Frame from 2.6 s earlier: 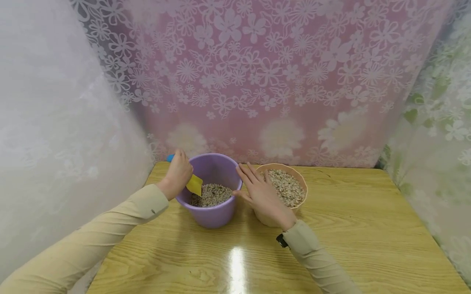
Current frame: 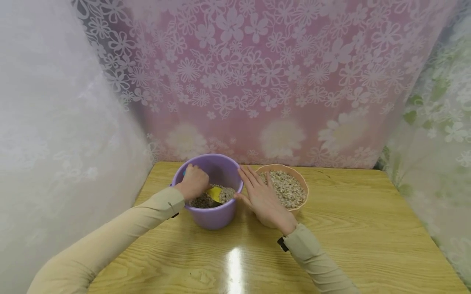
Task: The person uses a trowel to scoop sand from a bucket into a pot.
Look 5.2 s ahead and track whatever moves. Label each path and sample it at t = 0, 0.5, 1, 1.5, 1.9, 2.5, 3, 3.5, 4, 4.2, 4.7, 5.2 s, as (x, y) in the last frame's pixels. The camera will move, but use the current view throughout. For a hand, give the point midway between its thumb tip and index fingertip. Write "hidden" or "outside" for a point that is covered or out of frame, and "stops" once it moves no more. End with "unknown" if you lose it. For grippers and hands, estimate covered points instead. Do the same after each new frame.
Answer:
yellow trowel with blue handle: (211, 192) (212, 188) (209, 179) (203, 178) (201, 181) (201, 182) (203, 177) (217, 171) (248, 170) (257, 171) (271, 173) (273, 172)
left hand: (211, 187) (208, 184) (203, 178) (197, 177) (193, 181) (192, 182) (194, 177) (208, 170) (240, 166) (249, 169) (267, 169) (270, 169)
right hand: (242, 182) (242, 182) (242, 181) (242, 181) (242, 182) (242, 181) (270, 180) (303, 185) stops

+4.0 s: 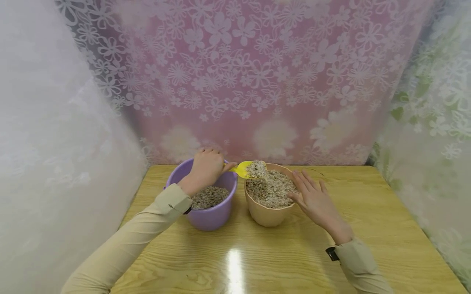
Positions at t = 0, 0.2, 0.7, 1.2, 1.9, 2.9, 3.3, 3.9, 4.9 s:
yellow trowel with blue handle: (240, 170) (249, 171) (263, 173) (265, 171) (255, 167) (243, 173) (243, 166) (222, 162) (186, 184)
left hand: (232, 167) (242, 169) (259, 169) (262, 168) (251, 163) (238, 166) (237, 160) (214, 159) (182, 175)

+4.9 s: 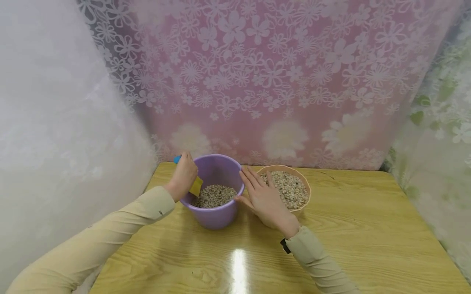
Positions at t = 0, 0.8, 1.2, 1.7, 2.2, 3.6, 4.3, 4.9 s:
yellow trowel with blue handle: (195, 182) (204, 189) (213, 186) (216, 191) (217, 191) (203, 181) (206, 183) (217, 177)
left hand: (192, 173) (205, 174) (211, 176) (217, 183) (214, 186) (193, 182) (198, 185) (209, 178)

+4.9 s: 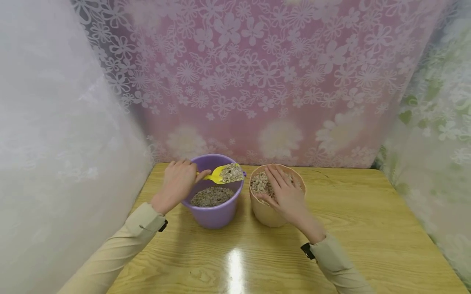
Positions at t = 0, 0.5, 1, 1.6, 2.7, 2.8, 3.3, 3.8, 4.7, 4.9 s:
yellow trowel with blue handle: (214, 176) (245, 172) (268, 180) (269, 182) (251, 172) (251, 168) (244, 158) (210, 165) (195, 189) (197, 191)
left hand: (206, 177) (237, 171) (262, 176) (265, 177) (247, 164) (247, 159) (236, 151) (205, 163) (197, 176) (200, 174)

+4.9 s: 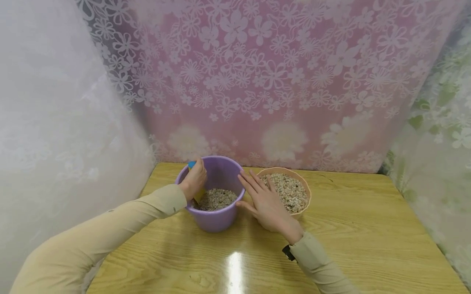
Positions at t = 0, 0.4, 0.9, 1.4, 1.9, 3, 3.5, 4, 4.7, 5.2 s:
yellow trowel with blue handle: (199, 193) (203, 191) (212, 188) (217, 192) (216, 188) (204, 184) (202, 184) (211, 180) (251, 173) (269, 180)
left hand: (202, 176) (204, 175) (213, 175) (217, 184) (212, 183) (193, 183) (191, 184) (200, 179) (241, 173) (262, 177)

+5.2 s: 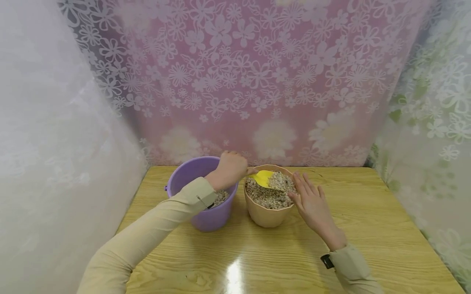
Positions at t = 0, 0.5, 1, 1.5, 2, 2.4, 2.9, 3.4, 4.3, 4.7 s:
yellow trowel with blue handle: (259, 176) (270, 176) (263, 173) (248, 172) (240, 175) (237, 163) (217, 161) (196, 173) (190, 197) (199, 200)
left hand: (252, 174) (266, 172) (260, 169) (246, 167) (236, 169) (232, 158) (210, 157) (191, 171) (190, 188) (200, 193)

